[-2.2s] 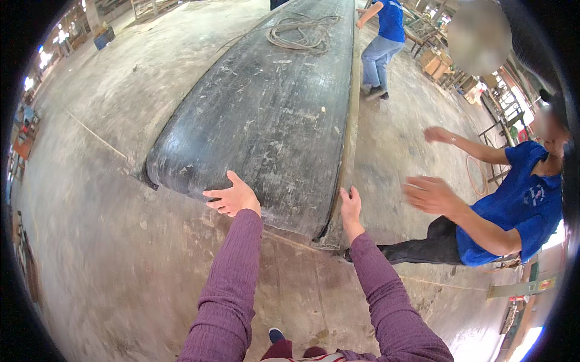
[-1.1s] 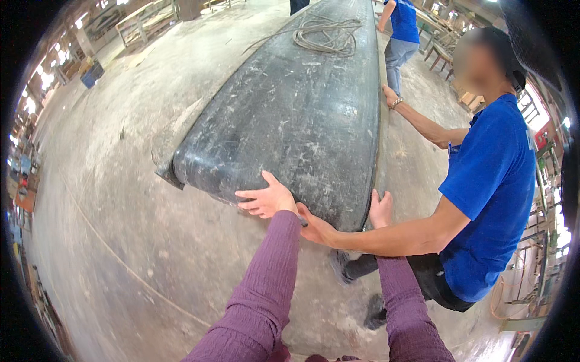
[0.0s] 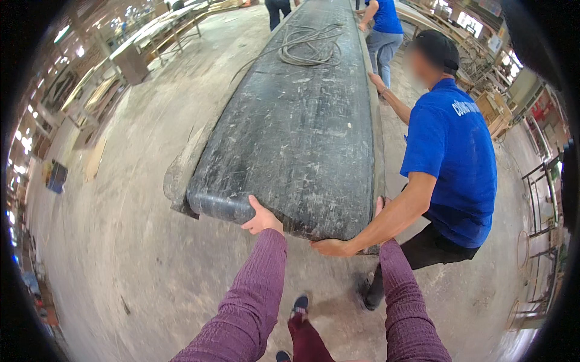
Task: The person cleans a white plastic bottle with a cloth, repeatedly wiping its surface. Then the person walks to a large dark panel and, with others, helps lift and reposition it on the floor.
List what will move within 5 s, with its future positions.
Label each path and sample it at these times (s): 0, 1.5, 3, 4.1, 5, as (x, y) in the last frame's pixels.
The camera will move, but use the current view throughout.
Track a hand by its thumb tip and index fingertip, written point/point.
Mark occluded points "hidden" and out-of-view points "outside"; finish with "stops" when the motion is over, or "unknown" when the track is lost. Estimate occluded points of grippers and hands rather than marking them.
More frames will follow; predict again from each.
long dark conveyor belt: (297, 125) (298, 109) (317, 102) (341, 108) (351, 93)
left hand: (252, 196)/(243, 229) (240, 160)/(233, 149) (264, 126)/(265, 117) (297, 115)/(299, 106) (284, 131)/(290, 121)
right hand: (379, 198)/(387, 196) (383, 210)/(386, 217) (389, 175)/(399, 183) (408, 181)/(414, 183) (343, 155)/(353, 152)

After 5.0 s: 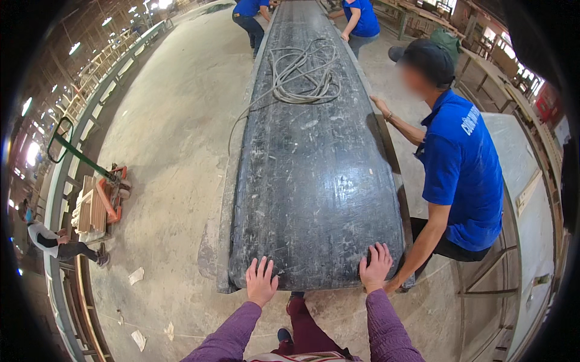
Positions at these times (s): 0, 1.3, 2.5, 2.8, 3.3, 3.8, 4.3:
long dark conveyor belt: (310, 158) (312, 171) (307, 216) (304, 221) (297, 219) (293, 221) (297, 227)
left hand: (278, 274)/(273, 258) (228, 271)/(223, 268) (234, 273)/(226, 268) (235, 274)/(223, 270) (234, 274)/(222, 270) (234, 282)/(223, 275) (228, 282)/(218, 273)
right hand: (365, 255)/(373, 245) (358, 263)/(365, 253) (358, 263)/(364, 257) (357, 264)/(363, 258) (357, 266)/(363, 261) (357, 273)/(364, 267) (350, 275)/(357, 269)

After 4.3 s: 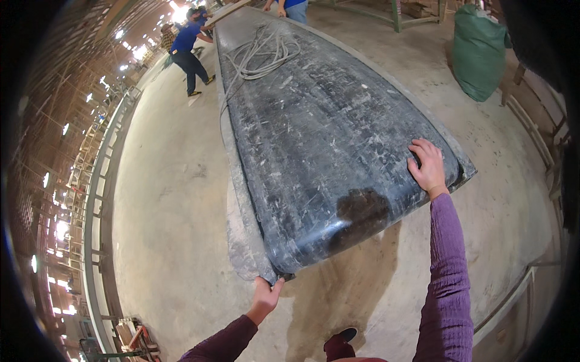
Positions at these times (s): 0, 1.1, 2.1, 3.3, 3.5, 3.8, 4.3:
long dark conveyor belt: (322, 140) (296, 108) (284, 102) (285, 105) (289, 111) (297, 111) (290, 119)
left hand: (282, 279)/(265, 277) (280, 285)/(261, 285) (282, 284)/(249, 288) (271, 280)/(251, 278) (256, 276)/(252, 278) (248, 275)/(248, 284) (257, 276)/(256, 284)
right hand: (411, 160)/(411, 147) (410, 169)/(411, 154) (408, 173)/(409, 157) (405, 173)/(407, 157) (405, 174)/(407, 157) (398, 179)/(403, 162) (402, 174)/(405, 155)

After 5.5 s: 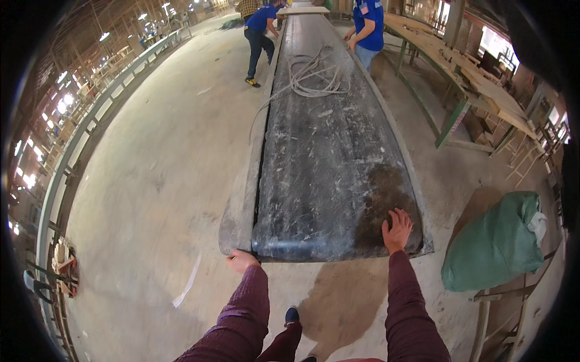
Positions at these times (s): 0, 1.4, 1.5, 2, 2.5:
long dark conveyor belt: (322, 147) (335, 159) (335, 158) (329, 164) (327, 166)
left hand: (231, 250)/(233, 254) (228, 250)/(227, 248) (228, 250)/(227, 248) (226, 244)/(226, 242) (229, 242)/(226, 240)

